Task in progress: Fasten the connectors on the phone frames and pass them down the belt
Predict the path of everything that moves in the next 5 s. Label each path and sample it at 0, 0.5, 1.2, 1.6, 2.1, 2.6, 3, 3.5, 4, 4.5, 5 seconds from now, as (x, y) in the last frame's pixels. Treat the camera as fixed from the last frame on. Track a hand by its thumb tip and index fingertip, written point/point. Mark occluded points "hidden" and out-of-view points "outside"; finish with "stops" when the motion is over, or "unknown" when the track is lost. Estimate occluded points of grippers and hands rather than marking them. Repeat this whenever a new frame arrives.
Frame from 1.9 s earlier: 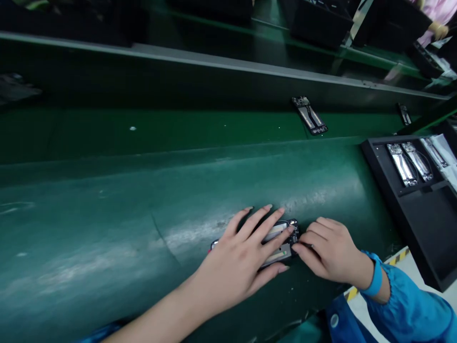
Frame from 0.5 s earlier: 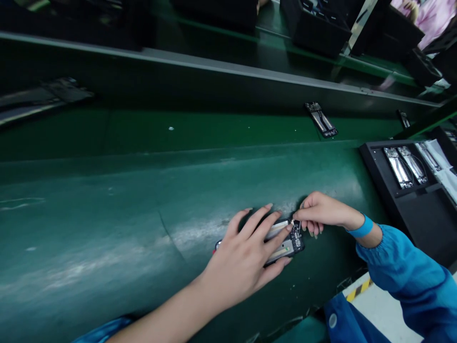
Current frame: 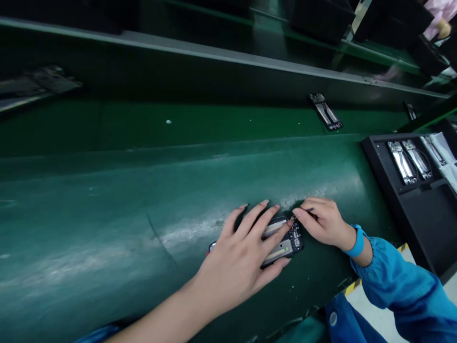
black and silver phone frame: (258, 243) (260, 241) (260, 241) (259, 241) (259, 242) (260, 244) (259, 243) (260, 243) (261, 245) (262, 246) (263, 251)
left hand: (288, 255)/(290, 225) (289, 256)/(291, 224) (289, 256)/(291, 225) (288, 257)/(290, 225) (286, 255)/(287, 228) (288, 255)/(289, 226) (286, 257)/(287, 227) (288, 258)/(289, 225) (285, 253)/(286, 228) (287, 256)/(288, 234) (235, 233)/(237, 239)
right hand: (298, 211)/(303, 223) (297, 217)/(301, 227) (298, 216)/(302, 228) (297, 219)/(299, 228) (297, 218)/(301, 230) (297, 216)/(301, 227) (298, 217)/(302, 228) (298, 218)/(302, 229) (298, 208)/(306, 224) (294, 221)/(301, 234) (294, 224)/(301, 235)

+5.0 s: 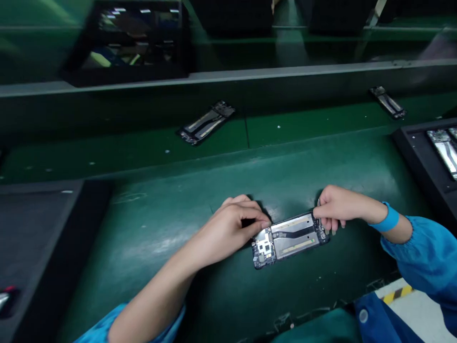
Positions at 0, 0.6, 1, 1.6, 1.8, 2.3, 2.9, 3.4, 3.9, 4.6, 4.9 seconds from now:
black and silver phone frame: (290, 237) (292, 239) (294, 243) (306, 244) (331, 240) (346, 236) (326, 206) (320, 108) (329, 100) stops
black and silver phone frame: (206, 123) (206, 123) (206, 123) (206, 123) (206, 123) (206, 123) (206, 123) (244, 118) (290, 212) (294, 231) (287, 229)
left hand: (268, 223)/(270, 228) (276, 222)/(275, 230) (296, 212)/(299, 220) (303, 212)/(300, 216) (311, 208)/(311, 211) (312, 208)/(313, 212) (288, 174)/(285, 164) (246, 135)/(209, 105) (292, 208)/(298, 185) (304, 220)/(303, 224) (308, 219)/(306, 223)
right hand: (319, 218)/(325, 228) (318, 216)/(324, 228) (318, 215)/(323, 227) (328, 192)/(316, 196) (321, 202)/(317, 212) (319, 203)/(325, 215) (326, 181)/(328, 189) (318, 135)/(316, 135) (319, 160)/(311, 166) (321, 228)/(325, 226) (317, 223)/(322, 237)

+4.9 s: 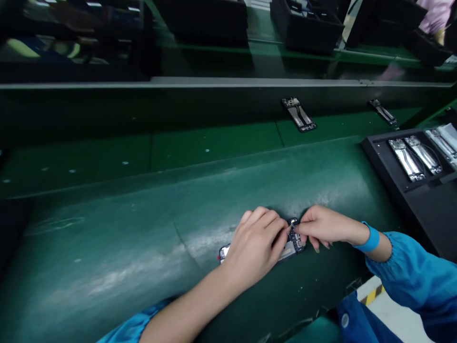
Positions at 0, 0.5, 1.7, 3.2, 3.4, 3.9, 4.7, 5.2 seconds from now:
black and silver phone frame: (263, 243) (261, 242) (258, 248) (262, 244) (262, 247) (262, 254) stops
left hand: (288, 229)/(286, 233) (287, 230)/(287, 238) (285, 221)/(288, 219) (286, 254)/(289, 228) (286, 255)/(288, 231) (256, 238)/(260, 232) (245, 239)/(248, 244) (247, 239)/(248, 245)
right hand: (298, 232)/(303, 246) (297, 229)/(303, 243) (296, 222)/(303, 237) (297, 207)/(303, 224) (295, 221)/(306, 233) (296, 225)/(301, 239) stops

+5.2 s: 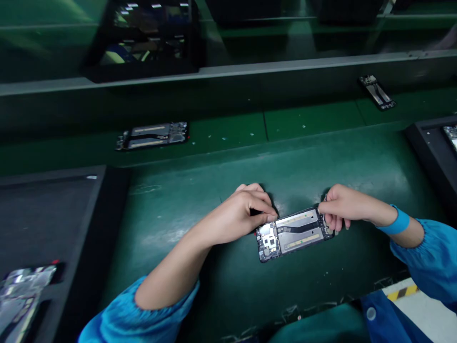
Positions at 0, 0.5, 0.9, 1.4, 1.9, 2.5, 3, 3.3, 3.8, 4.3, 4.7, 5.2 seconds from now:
black and silver phone frame: (295, 232) (298, 236) (307, 239) (314, 231) (361, 232) (356, 236) (348, 103) stops
black and silver phone frame: (152, 135) (152, 135) (152, 135) (152, 135) (152, 135) (152, 135) (195, 127) (214, 139) (262, 170) (300, 217) (297, 221) (288, 221)
left hand: (278, 218)/(278, 223) (296, 208)/(298, 217) (309, 203)/(308, 207) (303, 205)/(297, 212) (313, 206)/(314, 205) (315, 206)/(316, 208) (193, 132)/(184, 130) unknown
right hand: (323, 212)/(327, 227) (323, 212)/(327, 225) (319, 212)/(326, 223) (335, 182)/(322, 188) (324, 199)/(336, 212) (325, 198)/(336, 209) (324, 133)/(326, 133) (324, 139)/(324, 133) (336, 157)/(327, 157) (313, 227)/(327, 220) (322, 232)/(335, 227) (323, 218)/(326, 230)

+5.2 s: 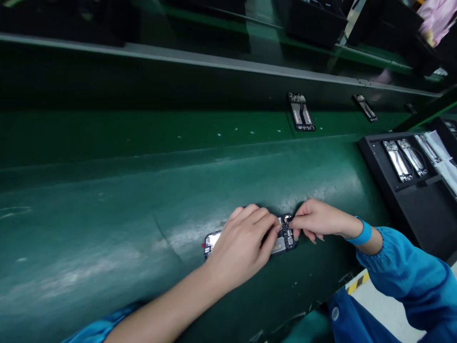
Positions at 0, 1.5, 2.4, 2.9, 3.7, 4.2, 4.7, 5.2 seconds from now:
black and silver phone frame: (251, 239) (248, 238) (249, 235) (247, 236) (244, 240) (238, 249) (250, 234) (251, 235)
left hand: (277, 227)/(276, 234) (275, 227)/(275, 233) (280, 216)/(277, 222) (278, 215)/(278, 222) (277, 216)/(277, 222) (276, 230)/(282, 213) (281, 256)/(286, 222) (278, 254)/(281, 223)
right hand: (291, 228)/(294, 240) (289, 224)/(295, 236) (289, 225)/(294, 238) (290, 225)/(294, 238) (288, 225)/(292, 238) (303, 219)/(296, 231) (294, 212)/(296, 224) (290, 206)/(296, 222)

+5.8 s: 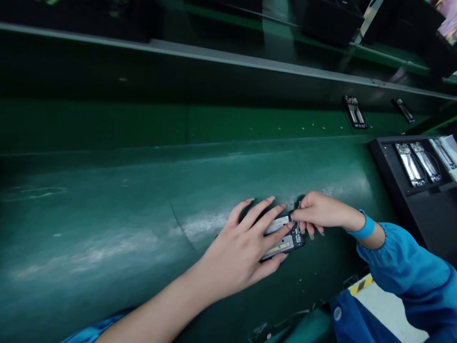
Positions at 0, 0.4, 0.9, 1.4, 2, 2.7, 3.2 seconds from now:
black and silver phone frame: (262, 239) (263, 243) (263, 243) (265, 244) (265, 239) (281, 231) (286, 155)
left hand: (288, 254)/(293, 228) (237, 225)/(239, 227) (243, 225)/(244, 232) (270, 214)/(272, 225) (277, 216)/(274, 222) (283, 209)/(284, 208) (249, 164)/(250, 152)
right hand: (295, 219)/(303, 233) (296, 221)/(302, 237) (296, 222)/(300, 237) (296, 219)/(299, 234) (310, 187)/(300, 200) (296, 204)/(298, 213) (310, 150)/(313, 163)

